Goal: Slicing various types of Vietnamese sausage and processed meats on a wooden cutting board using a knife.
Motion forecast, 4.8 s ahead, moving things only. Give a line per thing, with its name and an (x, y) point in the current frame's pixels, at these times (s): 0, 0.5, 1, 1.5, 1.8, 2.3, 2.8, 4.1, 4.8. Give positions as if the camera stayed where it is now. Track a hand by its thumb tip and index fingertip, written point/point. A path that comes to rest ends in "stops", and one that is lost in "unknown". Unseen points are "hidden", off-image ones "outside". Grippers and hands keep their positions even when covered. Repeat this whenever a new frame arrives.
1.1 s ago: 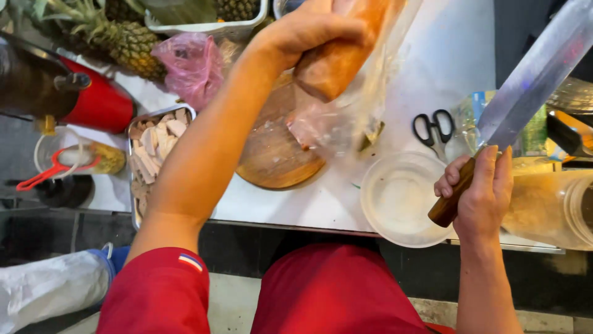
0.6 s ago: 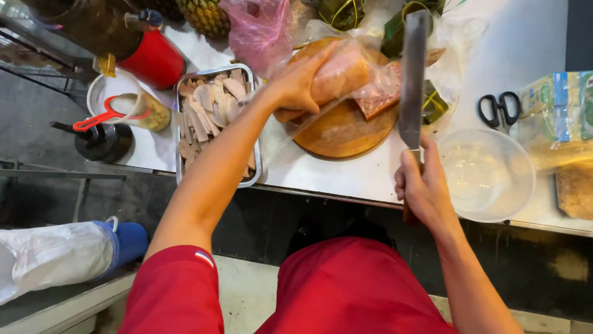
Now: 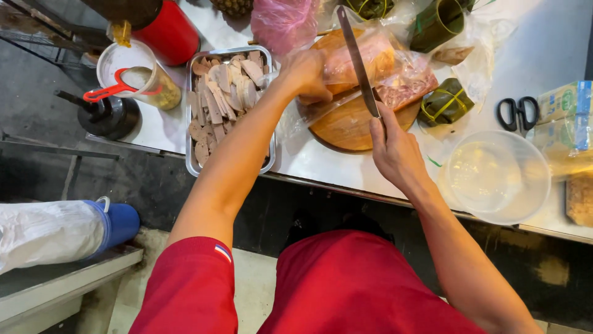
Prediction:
large knife with wooden handle: (363, 82) (353, 81) (350, 76) (353, 88) (342, 69) (351, 83) (343, 68) (341, 78) (356, 97)
orange sausage roll in clear plastic: (347, 67) (347, 69) (350, 69) (353, 67) (353, 68) (352, 67) (350, 68) (343, 65) (308, 63)
left hand: (327, 98)/(318, 70) (333, 101)/(319, 62) (333, 101)/(319, 62) (331, 98)/(320, 62) (325, 96)/(321, 65) (326, 92)/(318, 67) (326, 89)/(316, 65) (328, 93)/(316, 60) (330, 82)/(310, 46)
right hand: (373, 123)/(378, 102) (361, 119)/(365, 101) (358, 114)/(361, 99) (363, 132)/(369, 120) (354, 106)/(359, 97) (360, 120)/(365, 118) (358, 107)/(362, 95) (352, 106)/(354, 95) (366, 133)/(369, 120)

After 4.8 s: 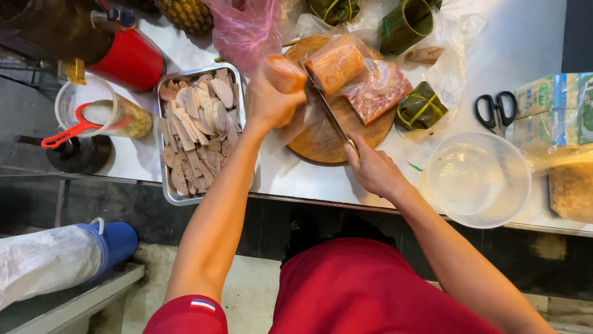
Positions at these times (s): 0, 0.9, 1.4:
large knife with wooden handle: (333, 116) (523, 34) (493, 20)
orange sausage roll in clear plastic: (283, 79) (298, 114) (298, 114)
left hand: (306, 100)/(281, 64) (265, 45)/(233, 56) (222, 16)/(217, 19)
right hand: (347, 150)/(349, 134) (494, 87)/(525, 50) (430, 79)/(435, 54)

